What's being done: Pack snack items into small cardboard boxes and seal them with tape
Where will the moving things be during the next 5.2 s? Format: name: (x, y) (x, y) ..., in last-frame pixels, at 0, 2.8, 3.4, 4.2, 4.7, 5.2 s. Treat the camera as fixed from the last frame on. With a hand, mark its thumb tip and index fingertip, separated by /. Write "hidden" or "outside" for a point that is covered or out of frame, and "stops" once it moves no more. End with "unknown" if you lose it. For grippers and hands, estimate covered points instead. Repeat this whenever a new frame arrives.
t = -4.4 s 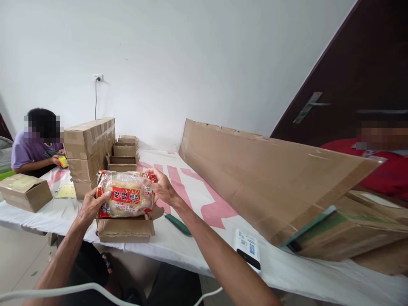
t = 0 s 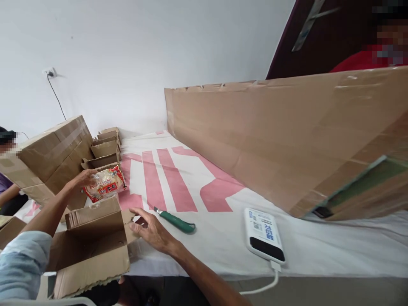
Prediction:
small open cardboard box: (89, 248) (101, 190) (105, 182) (103, 179) (102, 181) (100, 184)
right hand: (129, 226)/(126, 210) (172, 229)/(166, 213) (180, 226)/(180, 225) (180, 225)/(181, 225) (176, 219)/(177, 219) (173, 218)/(175, 218)

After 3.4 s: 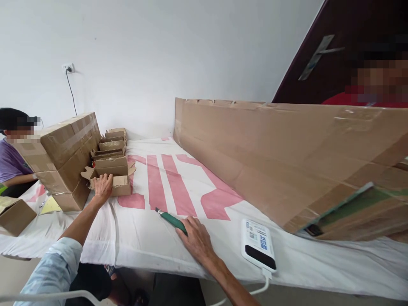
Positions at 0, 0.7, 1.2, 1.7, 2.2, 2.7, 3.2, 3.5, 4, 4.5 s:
small open cardboard box: (112, 176) (111, 172) (109, 176) (104, 180) (93, 193) stops
small cardboard box with yellowish tape: (14, 216) (14, 216) (14, 216) (14, 216) (14, 216) (7, 221) (13, 221) (22, 214) (22, 219) (55, 231)
left hand: (108, 186)/(112, 179) (106, 184)/(110, 176) (106, 184)/(110, 172) (107, 190)/(111, 174) (113, 250)/(115, 247) (19, 226)/(10, 216) (15, 227)/(20, 221) (18, 216)/(16, 212) (26, 219)/(17, 221) (38, 221)/(30, 218)
right hand: (179, 227)/(179, 226) (179, 226)/(180, 227) (176, 220)/(176, 221) (173, 219)/(175, 219) (176, 223)/(179, 226) stops

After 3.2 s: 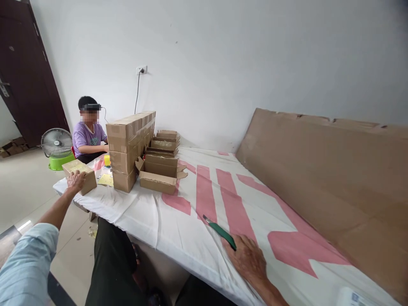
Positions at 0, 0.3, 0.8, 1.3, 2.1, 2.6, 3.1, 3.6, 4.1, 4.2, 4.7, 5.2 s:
small cardboard box with yellowish tape: (80, 177) (85, 174) (84, 178) (105, 195) (148, 213) (153, 214) (159, 215) stops
green utility knife: (221, 232) (221, 232) (221, 232) (221, 232) (221, 232) (221, 232) (221, 232) (221, 232) (219, 231) (219, 230) (224, 220) (168, 201)
left hand: (85, 180)/(87, 178) (89, 173)/(87, 171) (92, 178)/(85, 177) (103, 182)/(96, 178) (126, 202)/(125, 197) (128, 204)/(129, 198) (135, 204)/(135, 200) (140, 203)/(137, 201) (141, 205)/(140, 200) (142, 205)/(141, 200) (144, 206)/(144, 202) (139, 206)/(142, 201)
right hand: (224, 239)/(228, 243) (224, 238)/(227, 242) (225, 238)/(228, 243) (224, 238)/(228, 243) (223, 236)/(225, 236) (177, 225)/(179, 206) (183, 227)/(186, 210) (183, 228)/(188, 209) (212, 233)/(210, 226) (220, 236)/(220, 233) (230, 225)/(229, 234) (169, 203)/(167, 205)

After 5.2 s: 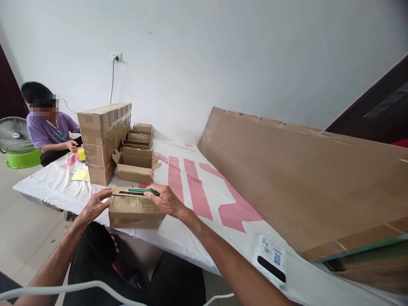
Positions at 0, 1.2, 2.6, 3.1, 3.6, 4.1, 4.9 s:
green utility knife: (144, 191) (137, 187) (180, 189) (196, 190) (187, 215) (194, 220) (194, 220)
left hand: (117, 200)/(120, 195) (117, 200)/(119, 195) (120, 200)/(121, 192) (118, 201)/(120, 188) (116, 204)/(119, 193) (116, 204)/(118, 203) (119, 204)/(118, 207)
right hand: (145, 193)/(143, 196) (139, 188)/(144, 192) (179, 190)/(180, 196) (200, 190)/(197, 194) (193, 219)/(189, 215) (159, 204)/(158, 197) (155, 207)/(153, 208)

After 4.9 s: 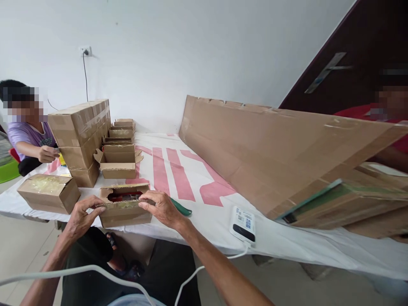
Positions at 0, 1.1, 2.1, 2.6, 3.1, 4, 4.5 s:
left hand: (104, 206)/(104, 209) (105, 196)/(105, 196) (116, 204)/(110, 182) (99, 193)/(102, 179) (103, 203)/(102, 186) (105, 201)/(105, 186) (106, 200)/(106, 186)
right hand: (139, 202)/(138, 204) (138, 209)/(133, 213) (139, 218)/(137, 220) (138, 212)/(136, 212) (138, 216)/(138, 219) (143, 196)/(143, 195) (142, 196)/(143, 197)

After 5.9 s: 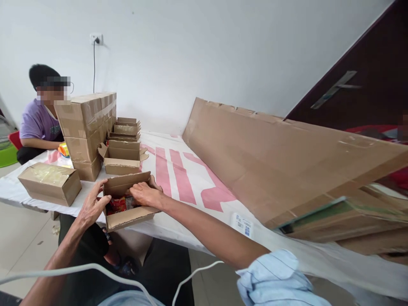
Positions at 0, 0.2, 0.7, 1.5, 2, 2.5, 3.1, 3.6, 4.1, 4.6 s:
red snack packet: hidden (123, 203) (123, 204) (125, 196) (127, 192) (155, 172) (152, 169) (145, 154) stops
left hand: (110, 195)/(110, 181) (111, 195)/(110, 180) (114, 192)/(112, 179) (110, 184)/(109, 176) (112, 184)/(111, 175) (124, 197)/(117, 180) (134, 180)/(132, 171) (142, 161)/(139, 156) stops

